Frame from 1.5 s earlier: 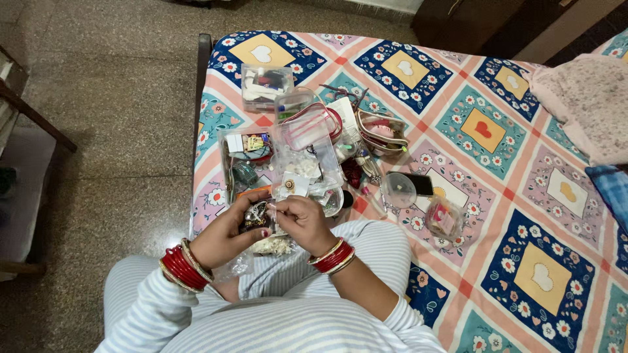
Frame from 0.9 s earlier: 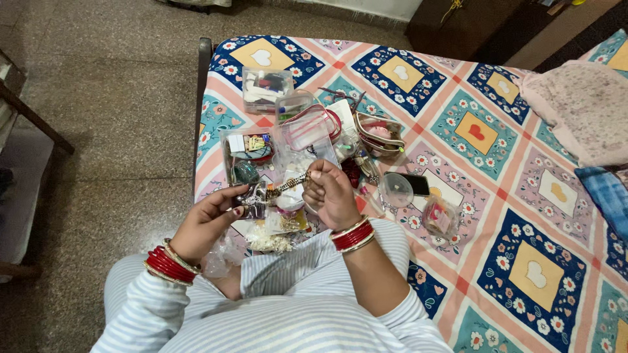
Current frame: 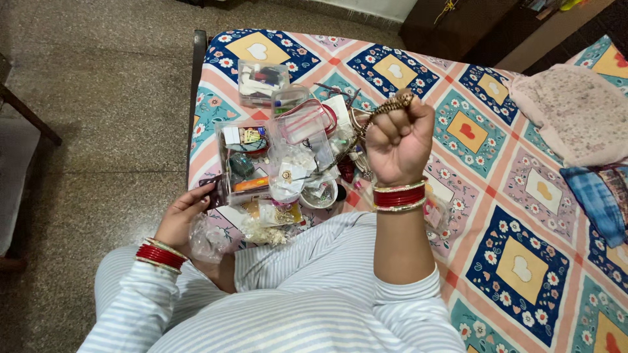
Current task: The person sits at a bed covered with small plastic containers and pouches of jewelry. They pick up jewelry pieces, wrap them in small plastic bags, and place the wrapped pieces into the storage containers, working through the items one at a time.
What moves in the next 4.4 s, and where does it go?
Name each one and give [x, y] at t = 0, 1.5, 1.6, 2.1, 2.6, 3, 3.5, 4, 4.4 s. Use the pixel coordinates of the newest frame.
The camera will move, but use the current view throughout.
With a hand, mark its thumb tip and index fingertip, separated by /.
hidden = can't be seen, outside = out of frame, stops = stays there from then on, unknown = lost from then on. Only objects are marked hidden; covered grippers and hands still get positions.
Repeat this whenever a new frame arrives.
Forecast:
black and gold beaded necklace: [369, 122] [234, 223] [230, 215] [246, 208] [219, 203] [217, 200] [220, 201] [216, 205] [217, 210]
small dark maroon plastic pouch: [213, 191] hidden hidden [290, 229] [225, 176] [237, 185] [231, 186] [228, 184] [229, 191]
crumpled clear plastic bag: [208, 239] [223, 270] [220, 271] [264, 285] [237, 260] [236, 253] [236, 255] [239, 255] [245, 253]
left hand: [207, 201]/[213, 186] [226, 206]/[251, 220] [222, 202]/[257, 224] [291, 247]/[297, 218] [250, 229]/[228, 175] [232, 210]/[240, 192] [241, 212]/[239, 206] [241, 212]/[241, 210] [244, 217]/[240, 212]
right hand: [417, 101]/[408, 104] [243, 230]/[237, 219] [238, 219]/[235, 208] [245, 187]/[245, 193] [263, 199]/[260, 207] [257, 222]/[262, 231] [257, 214]/[262, 218] [259, 214]/[262, 205] [262, 213]/[265, 209]

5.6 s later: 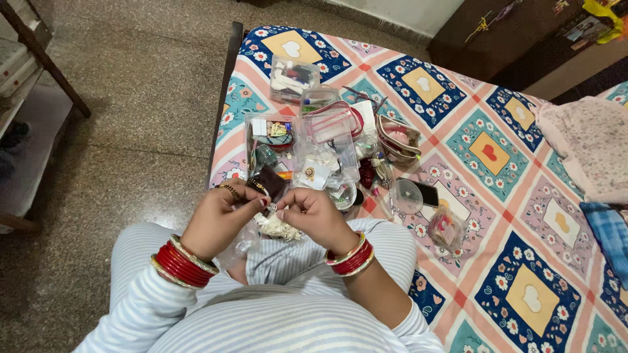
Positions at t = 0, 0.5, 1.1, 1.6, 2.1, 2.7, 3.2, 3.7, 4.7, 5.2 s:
black and gold beaded necklace: [251, 188] [253, 204] [217, 184] [242, 187] [251, 181] [256, 176] [262, 207] [274, 195] [254, 200] [251, 197]
small dark maroon plastic pouch: [267, 182] [272, 184] [204, 155] [199, 156] [199, 151] [201, 144] [205, 216] [161, 197] hidden hidden
crumpled clear plastic bag: [240, 245] [239, 241] [203, 208] [198, 200] [200, 194] [195, 197] [193, 234] [156, 230] hidden hidden
left hand: [261, 205]/[263, 204] [223, 170]/[277, 190] [148, 160]/[200, 155] [182, 161]/[193, 155] [186, 156]/[196, 152] [182, 152]/[194, 147] [203, 207]/[197, 218] [154, 205]/[146, 189] [260, 221]/[244, 166] [241, 216]/[243, 167]
right hand: [278, 215]/[278, 212] [282, 207]/[279, 211] [290, 207]/[292, 210] [317, 193]/[316, 196] [327, 189]/[325, 189] [342, 187]/[340, 188] [327, 175]/[326, 178] [313, 163]/[314, 167] [302, 195]/[301, 198] [313, 195]/[313, 199]

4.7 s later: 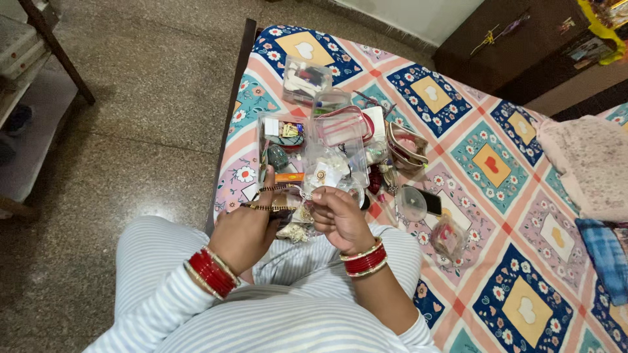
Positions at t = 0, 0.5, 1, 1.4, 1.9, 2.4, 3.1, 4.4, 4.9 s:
black and gold beaded necklace: [272, 199] [269, 196] [270, 197] [272, 200] [258, 191] [251, 196] [258, 205] [272, 189] [316, 204]
small dark maroon plastic pouch: hidden hidden hidden [265, 201] [247, 210] [211, 195] [227, 197] [262, 196] [272, 193]
crumpled clear plastic bag: hidden hidden hidden hidden [210, 241] [192, 239] [205, 230] [229, 227] [246, 235]
left hand: [277, 221]/[265, 164] [259, 215]/[265, 166] [252, 213]/[260, 165] [257, 212]/[253, 163] [235, 209]/[219, 156] [197, 194]/[206, 187] [216, 192]/[221, 189] [254, 192]/[261, 183] [257, 193]/[262, 179]
right hand: [318, 196]/[317, 199] [329, 197]/[329, 201] [331, 199]/[330, 202] [335, 208]/[332, 210] [317, 199]/[317, 201] [312, 207]/[313, 210] [302, 212]/[303, 214] [289, 204]/[290, 206] [326, 191]/[322, 195]

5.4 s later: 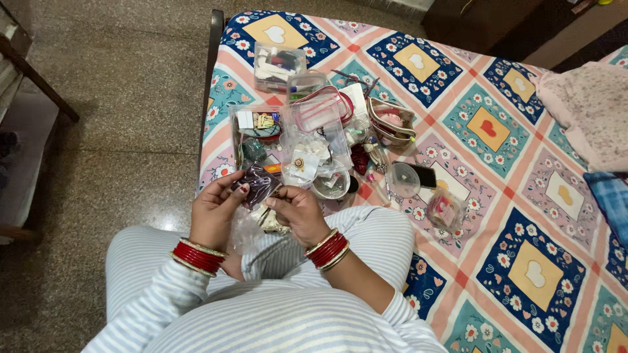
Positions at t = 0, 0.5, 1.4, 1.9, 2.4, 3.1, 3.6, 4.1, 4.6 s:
black and gold beaded necklace: hidden hidden hidden hidden hidden [275, 206] [280, 182] [266, 186] [260, 180]
small dark maroon plastic pouch: [258, 185] [257, 191] [259, 201] [260, 204] [261, 202] [257, 208] [257, 209] [257, 205] [260, 200]
left hand: [244, 190]/[243, 174] [250, 199]/[246, 174] [258, 224]/[268, 203] [260, 227]/[260, 220] [270, 230]/[260, 210] [268, 226]/[247, 176] [269, 227]/[243, 172] [269, 224]/[238, 165] [273, 218]/[238, 162]
right hand: [271, 201]/[269, 202] [275, 202]/[273, 200] [275, 209]/[279, 213] [270, 217]/[280, 214] [267, 208]/[275, 208] [276, 193]/[283, 203] [295, 165]/[287, 174] [280, 162]/[276, 174] [284, 147]/[272, 160]

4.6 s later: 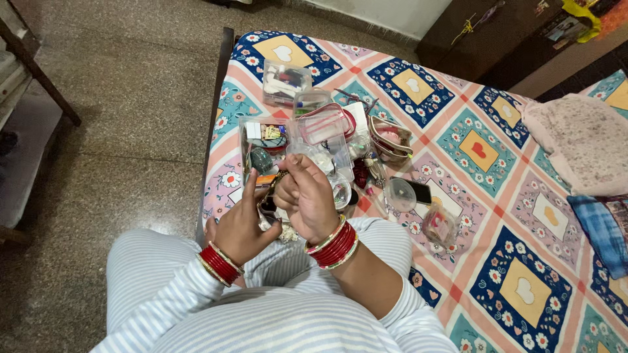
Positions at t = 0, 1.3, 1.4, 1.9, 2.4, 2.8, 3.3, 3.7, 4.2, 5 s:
black and gold beaded necklace: [273, 186] [266, 205] [267, 205] [270, 202] [271, 205] [267, 205] [263, 205] [274, 194] [264, 180] [257, 187]
small dark maroon plastic pouch: [267, 207] [263, 209] [263, 207] [267, 203] [262, 204] [265, 206] [247, 197] [254, 203] stops
left hand: [278, 224]/[249, 169] [273, 224]/[246, 166] [273, 223]/[247, 165] [269, 219]/[256, 171] [271, 219]/[243, 164] [268, 225]/[254, 165] [253, 216]/[235, 155] [253, 225]/[244, 163] [259, 227]/[239, 165] [261, 220]/[225, 159]
right hand: [296, 157]/[285, 168] [276, 204]/[281, 201] [276, 205]/[282, 203] [277, 203]/[284, 211] [278, 206]/[271, 198] [274, 198]/[271, 197] [279, 216]/[280, 216] [285, 196]/[286, 194] [275, 177]/[273, 171] [257, 182]/[260, 184]

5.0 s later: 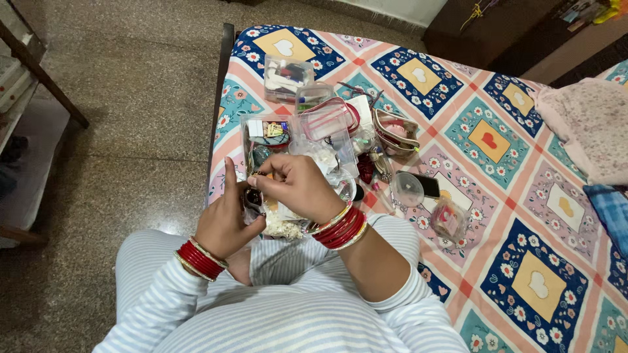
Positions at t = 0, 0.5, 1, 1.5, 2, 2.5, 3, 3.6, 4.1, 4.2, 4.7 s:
black and gold beaded necklace: [254, 186] [249, 189] [250, 194] hidden hidden hidden hidden [254, 202] [269, 205] stops
small dark maroon plastic pouch: [252, 198] [248, 199] [248, 196] [250, 200] [251, 200] [251, 200] [251, 199] [255, 200] [273, 204] stops
crumpled clear plastic bag: hidden hidden hidden hidden hidden hidden hidden [232, 245] [249, 249] stops
left hand: [261, 219]/[223, 158] [260, 216]/[220, 157] [258, 215]/[218, 156] [263, 218]/[220, 159] [263, 217]/[217, 157] [263, 218]/[220, 159] [262, 216]/[217, 158] [252, 214]/[254, 193] [272, 217]/[277, 193] stops
right hand: [253, 181]/[257, 183] [252, 193]/[253, 191] [262, 197]/[259, 192] [258, 196]/[253, 187] [261, 200]/[248, 191] [258, 202]/[253, 194] [258, 204]/[262, 191] [293, 168]/[274, 178] [290, 184]/[274, 146] [285, 188]/[269, 143] [281, 189]/[263, 141]

